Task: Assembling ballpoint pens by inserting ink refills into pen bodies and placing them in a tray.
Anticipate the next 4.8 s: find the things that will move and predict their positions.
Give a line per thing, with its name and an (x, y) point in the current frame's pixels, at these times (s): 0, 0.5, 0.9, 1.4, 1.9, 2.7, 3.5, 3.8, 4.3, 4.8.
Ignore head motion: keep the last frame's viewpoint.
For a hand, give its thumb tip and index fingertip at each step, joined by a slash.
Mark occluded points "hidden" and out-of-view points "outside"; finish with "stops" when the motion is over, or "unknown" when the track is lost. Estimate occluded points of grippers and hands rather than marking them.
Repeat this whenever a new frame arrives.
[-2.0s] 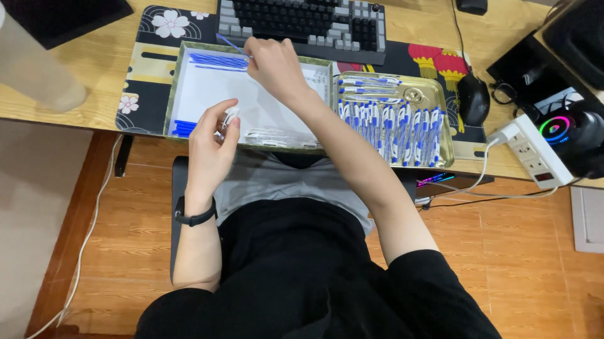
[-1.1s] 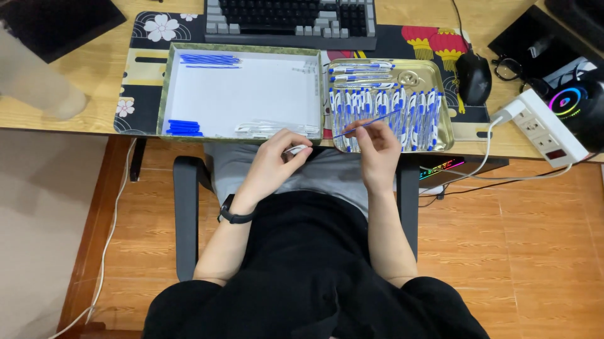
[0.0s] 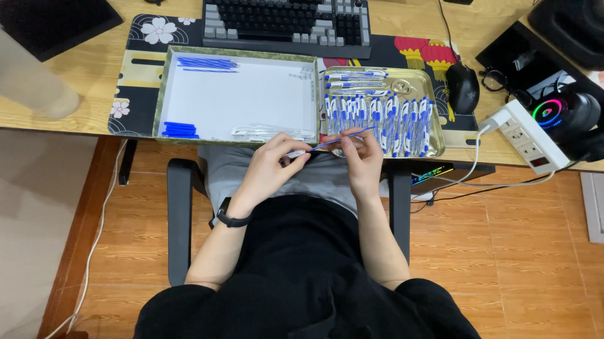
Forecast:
clear pen body with white clip: (293, 154) (292, 154) (284, 143) (267, 198) (268, 200) (279, 145) (299, 154) (294, 157) (292, 154) (297, 157)
thin blue ink refill: (343, 137) (332, 142) (302, 138) hidden hidden hidden hidden hidden hidden hidden
short blue pen plunger: hidden hidden hidden hidden hidden (290, 80) (333, 145) (319, 150) stops
left hand: (305, 156)/(311, 149) (305, 155)/(309, 148) (292, 146)/(297, 134) (285, 210)/(286, 206) (278, 209)/(286, 205) (288, 150)/(290, 132) (313, 151)/(319, 142) (312, 152)/(315, 143) (309, 149)/(311, 144) (312, 157)/(314, 148)
right hand: (343, 137)/(342, 132) (330, 144)/(328, 141) (307, 142)/(302, 135) (204, 115)/(202, 114) (181, 125)/(183, 125) (295, 88)/(286, 71) (329, 143)/(323, 141) (323, 153)/(314, 144) (331, 143)/(326, 139) (326, 148)/(333, 139)

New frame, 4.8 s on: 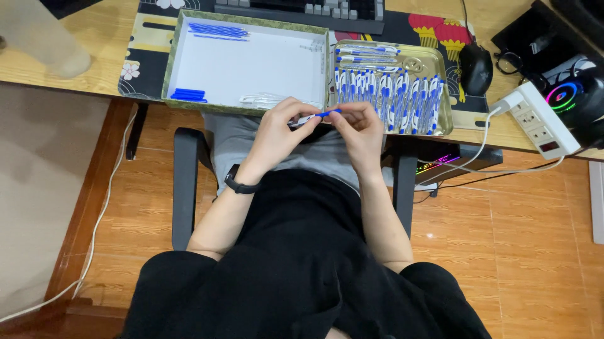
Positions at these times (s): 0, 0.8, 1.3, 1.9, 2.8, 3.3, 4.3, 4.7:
clear pen body with white clip: (302, 121) (306, 123) (309, 116) (311, 115) (309, 108) (311, 107) (317, 111) (315, 112)
left hand: (317, 121)/(320, 111) (321, 127)/(325, 106) (309, 118)/(317, 109) (307, 118)/(315, 113) (310, 114)/(318, 102) (308, 109)/(313, 103) (309, 113)/(315, 107) (312, 114)/(318, 103)
right hand: (332, 114)/(339, 105) (323, 118)/(325, 111) (332, 113)/(332, 108) (337, 109)/(315, 109) (352, 98)/(330, 92) (351, 102)/(325, 97) (350, 104)/(322, 104) (343, 107)/(323, 107)

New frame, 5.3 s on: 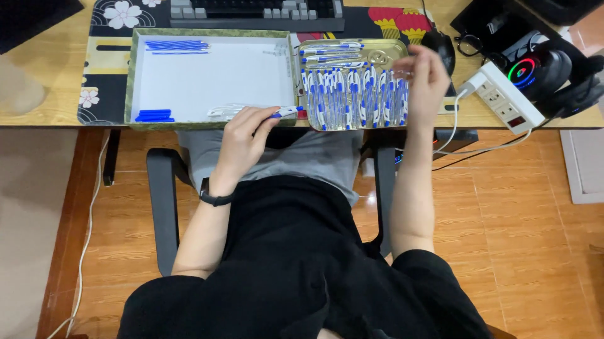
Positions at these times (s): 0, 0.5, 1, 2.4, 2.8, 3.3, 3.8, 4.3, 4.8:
clear pen body with white clip: (278, 114) (274, 110) (271, 113) (278, 115) (267, 107) (321, 106) (348, 37) (343, 46) (338, 50)
left hand: (275, 120)/(279, 110) (275, 118)/(278, 106) (273, 120)/(276, 107) (279, 124)/(283, 109) (271, 115)/(270, 104) (325, 114)/(326, 97) (325, 292)/(357, 300) (322, 291)/(354, 306) (347, 270)/(366, 291)
right hand: (421, 56)/(407, 50) (427, 58)/(443, 36) (426, 61)/(437, 42) (423, 60)/(436, 38) (471, 42)/(471, 31) (335, 115)/(324, 104) (362, 39)/(363, 38) (361, 46)/(360, 45) (361, 52)/(359, 51)

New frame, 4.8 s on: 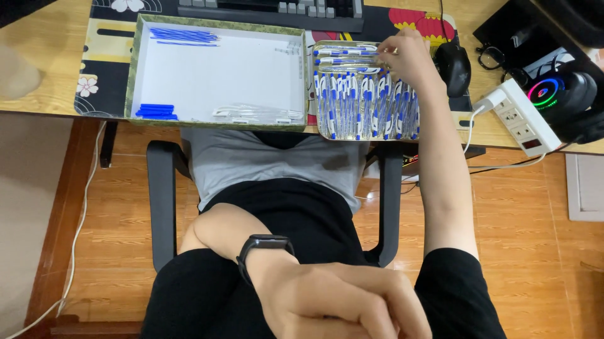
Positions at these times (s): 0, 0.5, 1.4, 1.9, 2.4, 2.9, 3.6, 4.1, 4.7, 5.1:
clear pen body with white clip: (357, 50) (348, 52) (324, 50) (324, 50) hidden hidden hidden hidden hidden hidden
clear pen body with white clip: hidden hidden hidden hidden (252, 96) (205, 33) (215, 68) (288, 96) (293, 111) (296, 117)
left hand: (367, 325)/outside (365, 229)/(388, 245) (229, 83)/(225, 75) (251, 95)/(251, 106) (240, 86)/(240, 93) (186, 62)/(191, 39) (217, 86)/(213, 75) (268, 115)/(275, 100) (270, 122)/(287, 111) (266, 123)/(291, 118)
right hand: (380, 54)/(378, 52) (356, 56)/(355, 47) (356, 336)/(339, 324) (390, 62)/(371, 83) (361, 58)/(336, 68) (284, 54)/(279, 53) (277, 45)/(275, 44) (322, 90)/(319, 83) (326, 99)/(321, 95) (327, 112)/(321, 106)

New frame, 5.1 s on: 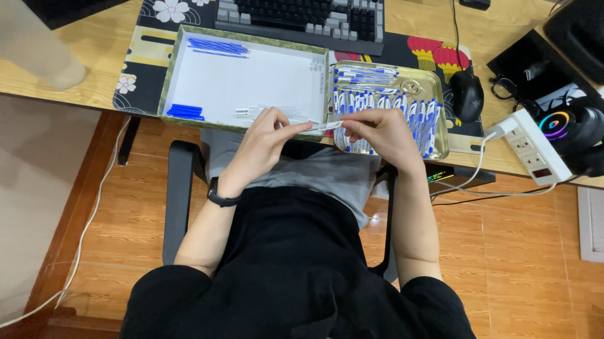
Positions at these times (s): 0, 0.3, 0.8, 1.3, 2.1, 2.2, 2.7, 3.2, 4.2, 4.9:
clear pen body with white clip: (316, 127) (314, 131) (295, 125) (236, 95) (157, 75) (154, 75) (134, 74) (164, 81) (302, 130) (297, 138)
thin blue ink refill: (220, 55) (220, 55) (220, 55) (220, 55) (220, 55) (220, 55) (225, 60) (230, 65) (361, 104) (348, 113)
left hand: (288, 131)/(312, 128) (283, 134)/(312, 129) (289, 132)/(300, 109) (234, 102)/(241, 79) (163, 85)/(156, 66) (160, 85)/(152, 65) (139, 85)/(131, 68) (167, 87)/(166, 75) (305, 135)/(318, 124) (306, 141)/(317, 120)
right hand: (346, 125)/(340, 119) (341, 129)/(336, 124) (312, 120)/(307, 111) (280, 83)/(270, 67) (196, 102)/(200, 105) (195, 103)/(198, 104) (219, 61)/(224, 71) (251, 61)/(244, 66) (351, 108)/(369, 92) (362, 108)/(360, 104)

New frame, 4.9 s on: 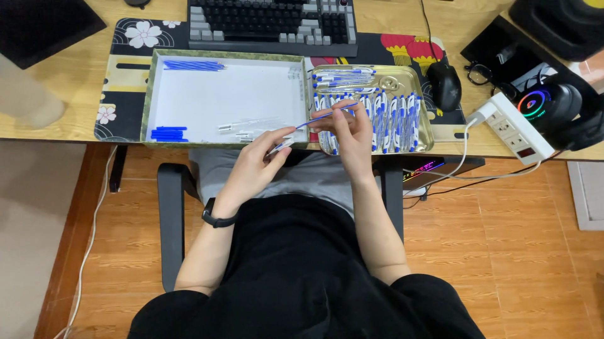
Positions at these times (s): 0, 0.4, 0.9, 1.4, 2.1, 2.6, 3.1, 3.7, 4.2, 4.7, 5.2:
clear pen body with white clip: (278, 147) (281, 149) (281, 146) (279, 143) (273, 142) (255, 134) (247, 134) (246, 134) (243, 133) (253, 165) (245, 181)
thin blue ink refill: (326, 117) (317, 120) (319, 120) (323, 120) (295, 128) (281, 108) hidden hidden hidden hidden hidden
left hand: (288, 149)/(295, 127) (290, 151)/(300, 139) (287, 150)/(298, 136) (283, 145)/(293, 132) (282, 146)/(284, 124) (266, 133)/(268, 118) (259, 132)/(259, 113) (256, 134)/(259, 115) (252, 132)/(255, 114) (264, 167)/(272, 160) (255, 183)/(267, 179)
right hand: (338, 110)/(336, 107) (331, 114)/(328, 112) (330, 115)/(325, 112) (336, 112)/(333, 107) (320, 114)/(336, 97) (299, 77)/(294, 72) (285, 81)/(289, 76) (295, 69)/(292, 69) (294, 45)/(293, 53) (215, 93)/(218, 98) (177, 118)/(177, 116)

